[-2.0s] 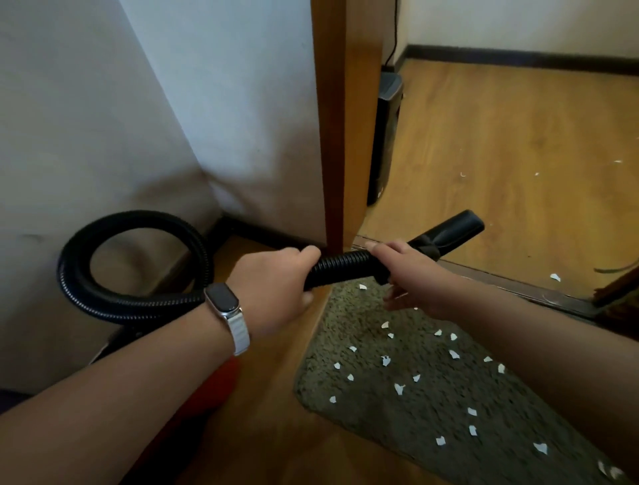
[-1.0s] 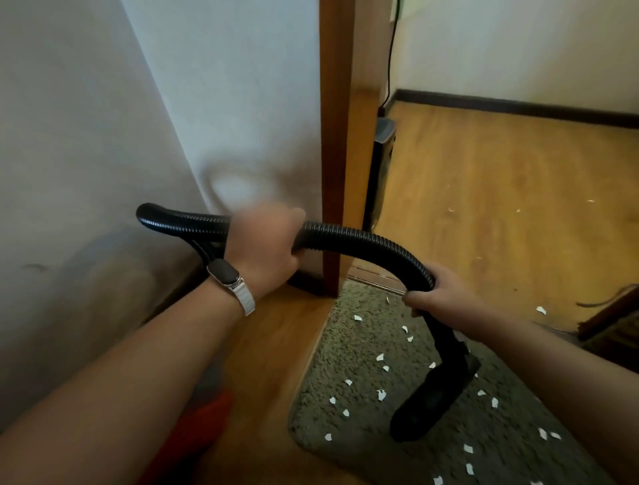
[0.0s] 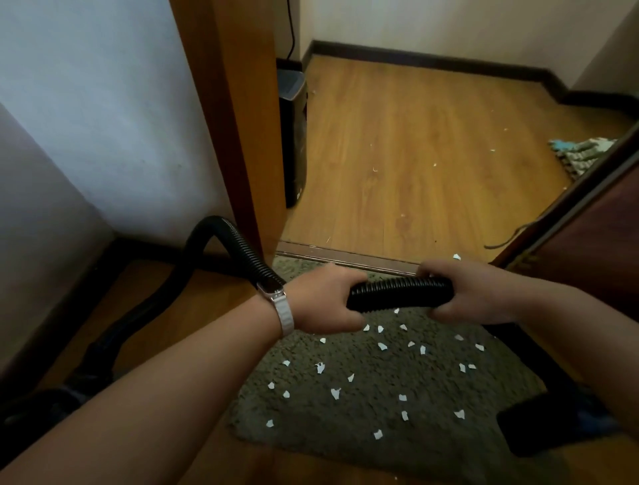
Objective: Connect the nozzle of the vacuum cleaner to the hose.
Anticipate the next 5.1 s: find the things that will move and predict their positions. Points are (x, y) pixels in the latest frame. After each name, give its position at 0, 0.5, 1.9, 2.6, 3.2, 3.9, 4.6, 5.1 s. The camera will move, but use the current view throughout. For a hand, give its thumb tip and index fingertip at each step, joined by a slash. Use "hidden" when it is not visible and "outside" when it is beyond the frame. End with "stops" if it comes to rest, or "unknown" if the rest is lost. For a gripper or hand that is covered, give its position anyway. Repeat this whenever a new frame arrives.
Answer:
black vacuum floor nozzle: (557, 408) (620, 406) (438, 271) (357, 255) (302, 283) (320, 245) (327, 266) (229, 287)
black ribbed vacuum hose: (324, 297) (311, 264) (399, 387) (342, 393) (369, 437) (332, 407) (324, 433) (300, 440)
left hand: (362, 316)/(360, 303) (350, 276)/(340, 260) (472, 416)/(446, 386) (352, 414)/(336, 385) (381, 457)/(364, 417) (316, 239)/(315, 253) (328, 271)/(325, 274) (135, 364)/(132, 334)
right hand: (431, 314)/(420, 293) (466, 316)/(444, 303) (505, 258)/(487, 270) (460, 313)/(443, 291) (405, 308)/(406, 297) (426, 297)/(435, 277) (401, 317)/(408, 308) (328, 312)/(327, 291)

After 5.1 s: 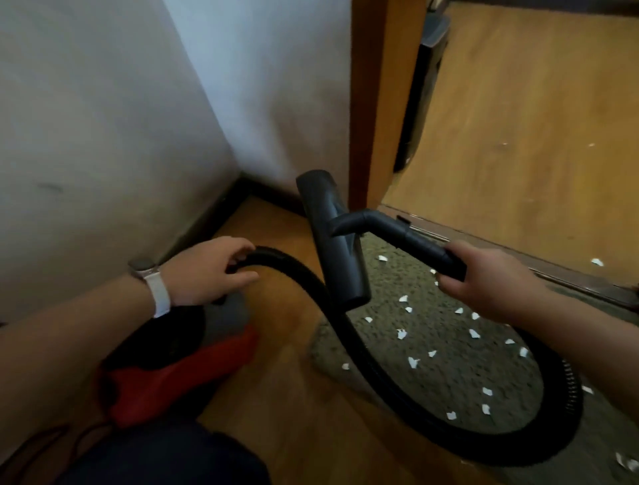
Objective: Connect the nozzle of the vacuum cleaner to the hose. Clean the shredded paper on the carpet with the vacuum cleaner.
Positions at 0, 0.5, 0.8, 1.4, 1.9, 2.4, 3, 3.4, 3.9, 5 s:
black vacuum floor nozzle: (341, 230) (184, 261) (129, 281) (155, 265) (193, 256) (251, 240) (425, 183) (498, 186) (547, 196) (425, 275)
black ribbed vacuum hose: (384, 385) (324, 411) (297, 405) (278, 381) (291, 389) (322, 401) (398, 382) (445, 406) (475, 425) (379, 342)
left hand: (259, 275)/(257, 251) (143, 345)/(135, 297) (109, 405)/(114, 329) (103, 395)/(146, 312) (105, 398)/(139, 316) (181, 309)/(187, 291) (376, 388)/(391, 357) (429, 416)/(428, 393) (477, 439)/(471, 406) (399, 359)/(375, 337)
right hand: (437, 276)/(439, 255) (282, 275)/(288, 259) (234, 285)/(239, 265) (249, 282)/(248, 264) (277, 278)/(280, 258) (338, 274)/(341, 254) (517, 256)/(527, 246) (589, 267)/(599, 259) outside (499, 327)/(503, 318)

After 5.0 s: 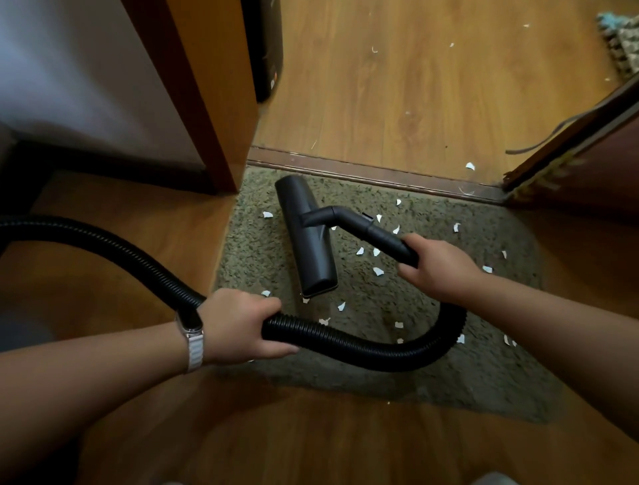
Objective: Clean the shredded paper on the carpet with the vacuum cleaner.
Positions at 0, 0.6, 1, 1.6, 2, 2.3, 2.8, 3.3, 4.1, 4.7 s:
black vacuum floor nozzle: (315, 225) (248, 296) (240, 311) (249, 307) (264, 298) (272, 295) (247, 316) (239, 346) (307, 254) (274, 288)
black ribbed vacuum hose: (275, 326) (248, 396) (239, 398) (240, 394) (243, 390) (245, 383) (237, 390) (231, 392) (263, 348) (260, 349)
left hand: (298, 344)/(267, 323) (266, 418)/(254, 376) (252, 419)/(247, 374) (250, 420)/(243, 371) (251, 416)/(240, 368) (254, 412)/(243, 365) (247, 419)/(239, 371) (241, 424)/(234, 374) (279, 372)/(259, 337) (274, 371)/(259, 336)
right hand: (399, 263)/(402, 251) (334, 309)/(334, 294) (326, 325)/(329, 314) (336, 325)/(337, 316) (351, 320)/(352, 315) (357, 319)/(358, 313) (334, 325)/(335, 312) (320, 340)/(318, 322) (387, 287)/(387, 276) (356, 301)/(358, 290)

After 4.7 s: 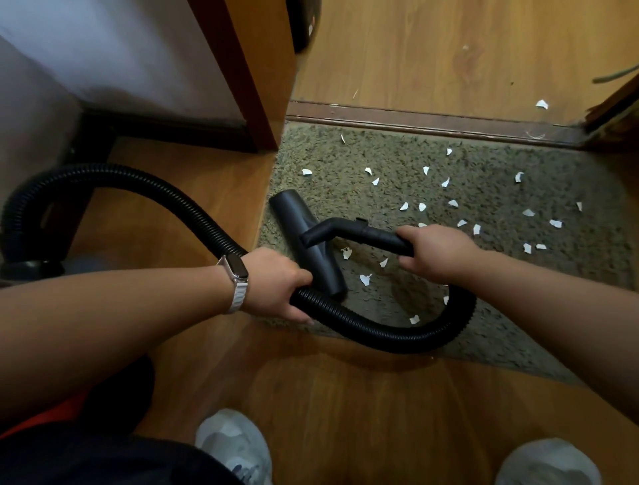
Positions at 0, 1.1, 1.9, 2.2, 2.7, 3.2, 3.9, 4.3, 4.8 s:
black vacuum floor nozzle: (315, 240) (317, 235) (339, 172) (322, 149) (318, 161) (357, 166) (317, 171) (335, 177) (401, 170)
black ribbed vacuum hose: (302, 297) (309, 288) (303, 252) (275, 245) (280, 244) (305, 237) (298, 247) (306, 242) (347, 233)
left hand: (315, 315)/(300, 284) (316, 299)/(307, 275) (318, 265)/(300, 243) (290, 256)/(268, 238) (293, 254)/(272, 237) (318, 248)/(297, 229) (311, 257)/(292, 240) (320, 255)/(299, 235) (361, 246)/(339, 224)
right hand: (398, 254)/(401, 243) (401, 250)/(402, 236) (414, 206)/(418, 200) (390, 185)/(394, 180) (387, 193)/(392, 188) (427, 202)/(431, 197) (390, 192)/(395, 184) (409, 201)/(411, 194) (472, 207)/(477, 200)

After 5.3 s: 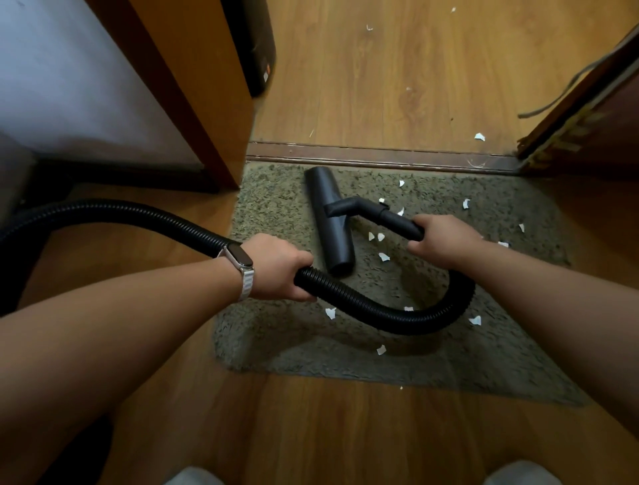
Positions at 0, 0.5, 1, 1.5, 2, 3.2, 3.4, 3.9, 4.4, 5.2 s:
black vacuum floor nozzle: (335, 214) (303, 223) (369, 212) (461, 220) (514, 235) (318, 276) (306, 290) (337, 297) (390, 277) (352, 280)
black ribbed vacuum hose: (305, 278) (287, 281) (323, 269) (401, 273) (439, 285) (310, 333) (292, 362) (308, 357) (341, 343) (330, 340)
left hand: (318, 290)/(299, 268) (300, 292)/(281, 272) (338, 282)/(317, 261) (420, 287)/(399, 264) (460, 301)/(439, 275) (316, 351)/(311, 321) (300, 385)/(295, 348) (316, 381)/(308, 343) (351, 363)/(338, 328) (336, 362)/(327, 327)
right hand: (410, 240)/(411, 233) (374, 241)/(375, 231) (440, 249)/(447, 243) (540, 272)/(543, 263) (590, 304)/(600, 302) (406, 296)/(411, 290) (395, 311)/(399, 303) (429, 327)/(432, 320) (477, 324)/(480, 311) (443, 313)/(448, 304)

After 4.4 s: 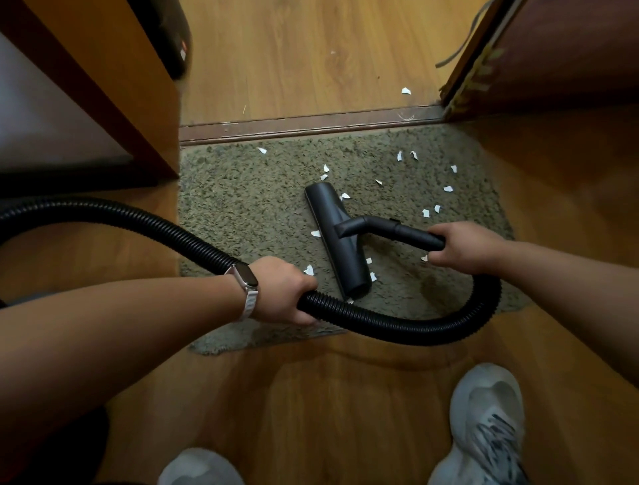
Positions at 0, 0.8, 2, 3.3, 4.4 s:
black vacuum floor nozzle: (344, 233) (309, 243) (315, 232) (302, 152) (297, 134)
black ribbed vacuum hose: (309, 302) (297, 301) (292, 310) (273, 232) (249, 233)
left hand: (320, 316)/(303, 288) (305, 317)/(292, 289) (301, 324)/(289, 298) (291, 238)/(265, 225) (267, 239)/(240, 227)
right hand: (426, 258)/(426, 246) (395, 254)/(398, 245) (395, 252)/(396, 244) (376, 180)/(381, 175) (358, 164)/(368, 163)

